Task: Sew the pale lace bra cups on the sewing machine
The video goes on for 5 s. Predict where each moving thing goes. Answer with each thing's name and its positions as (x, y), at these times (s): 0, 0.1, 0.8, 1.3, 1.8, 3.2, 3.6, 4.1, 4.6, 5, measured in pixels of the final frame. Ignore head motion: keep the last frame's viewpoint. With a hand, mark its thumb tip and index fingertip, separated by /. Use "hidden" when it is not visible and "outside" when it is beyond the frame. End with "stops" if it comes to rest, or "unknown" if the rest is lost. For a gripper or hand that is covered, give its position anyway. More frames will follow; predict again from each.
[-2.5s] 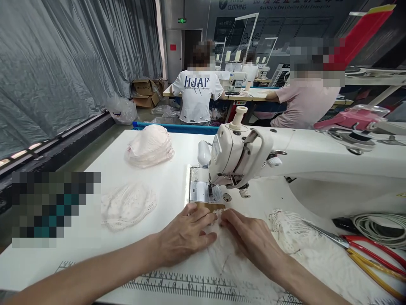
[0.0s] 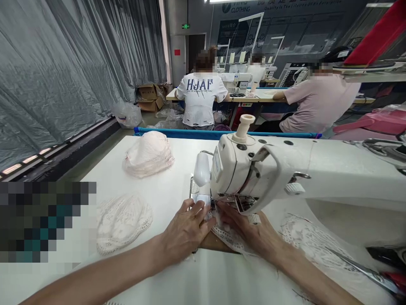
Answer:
pale lace bra cup: (227, 230) (227, 231) (230, 222) (230, 224) (231, 227) (227, 213) (226, 212) (229, 219) (231, 217) (228, 212)
left hand: (202, 221)/(214, 216) (202, 222)/(214, 216) (207, 227)/(211, 230) (209, 231)/(218, 228) (208, 230)/(218, 229) (206, 216)/(216, 214) (205, 214)/(214, 214) (204, 218)/(215, 215) (200, 210)/(211, 210) (192, 207)/(204, 200)
right hand: (228, 212)/(222, 214) (227, 221)/(219, 216) (229, 255)/(221, 255) (227, 277)/(224, 257) outside/(237, 270) (226, 263)/(218, 228) (224, 257)/(217, 225) (226, 297)/(218, 251) (221, 280)/(216, 243) (220, 242)/(220, 222)

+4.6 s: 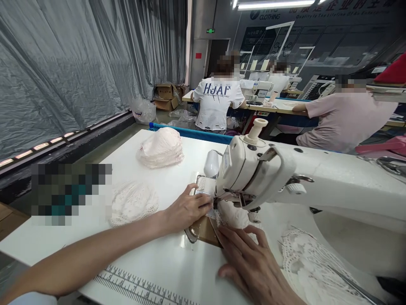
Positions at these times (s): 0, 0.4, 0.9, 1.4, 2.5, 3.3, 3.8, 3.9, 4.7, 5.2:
pale lace bra cup: (233, 217) (230, 212) outside outside outside outside outside outside outside outside
left hand: (204, 206)/(214, 208) (196, 202)/(208, 197) outside outside outside outside outside outside outside outside
right hand: (216, 269)/(215, 237) (220, 237)/(221, 219) outside outside outside outside outside outside outside outside

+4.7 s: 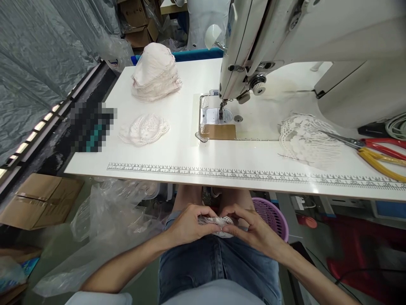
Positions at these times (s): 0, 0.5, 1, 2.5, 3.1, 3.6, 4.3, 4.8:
pale lace bra cup: (219, 225) (220, 229) (218, 228) (217, 222) (219, 221) (226, 226) (222, 220) (195, 198)
left hand: (221, 227)/(219, 225) (222, 231)/(223, 226) (220, 230)/(223, 223) (222, 225)/(221, 220) (216, 218)/(207, 218) (217, 218)/(207, 218) (223, 225)/(217, 218) (210, 162)/(202, 168)
right hand: (224, 226)/(221, 219) (227, 226)/(224, 228) (226, 227)/(223, 230) (217, 223)/(220, 225) (227, 230)/(228, 229) (241, 239)/(238, 237) (224, 218)/(231, 225) (212, 175)/(231, 184)

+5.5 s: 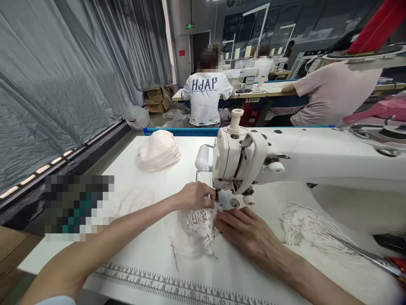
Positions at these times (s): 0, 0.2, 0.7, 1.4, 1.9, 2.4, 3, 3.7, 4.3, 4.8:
pale lace bra cup: (193, 232) (194, 227) (208, 226) (205, 207) (205, 186) (204, 186) (202, 182) (198, 248) outside outside
left hand: (215, 206)/(212, 205) (214, 204)/(211, 202) (214, 210)/(212, 210) (209, 199)/(213, 199) (217, 209)/(217, 212) (217, 209)/(220, 210) (212, 204)/(217, 207) (205, 223)/(198, 222) outside outside
right hand: (229, 225)/(215, 223) (233, 227)/(216, 224) (227, 226)/(214, 221) (218, 243)/(213, 216) (221, 239)/(216, 222) (222, 239)/(217, 221) (218, 234)/(215, 215) (217, 243)/(213, 214) outside outside

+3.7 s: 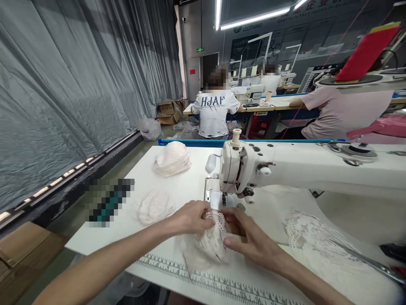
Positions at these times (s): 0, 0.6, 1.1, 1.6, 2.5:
pale lace bra cup: (207, 241) outside outside outside outside
left hand: (213, 220)/(207, 220) outside outside outside outside
right hand: (223, 236)/(220, 214) outside outside outside outside

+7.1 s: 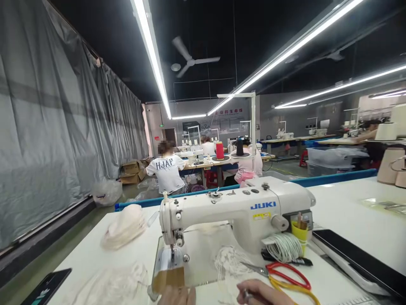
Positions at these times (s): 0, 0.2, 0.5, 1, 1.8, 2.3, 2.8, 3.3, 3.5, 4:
small metal bobbin: hidden hidden (239, 214) (226, 195) (215, 192) (223, 196) hidden hidden hidden hidden
left hand: (186, 294)/(194, 284) (205, 227)/(216, 220) (220, 197)/(220, 195) (215, 184)/(218, 185) (212, 187)/(216, 192) (211, 196)/(211, 201) (213, 191)/(214, 194) (210, 190)/(210, 193) (217, 192)/(217, 192) (214, 206)/(217, 207)

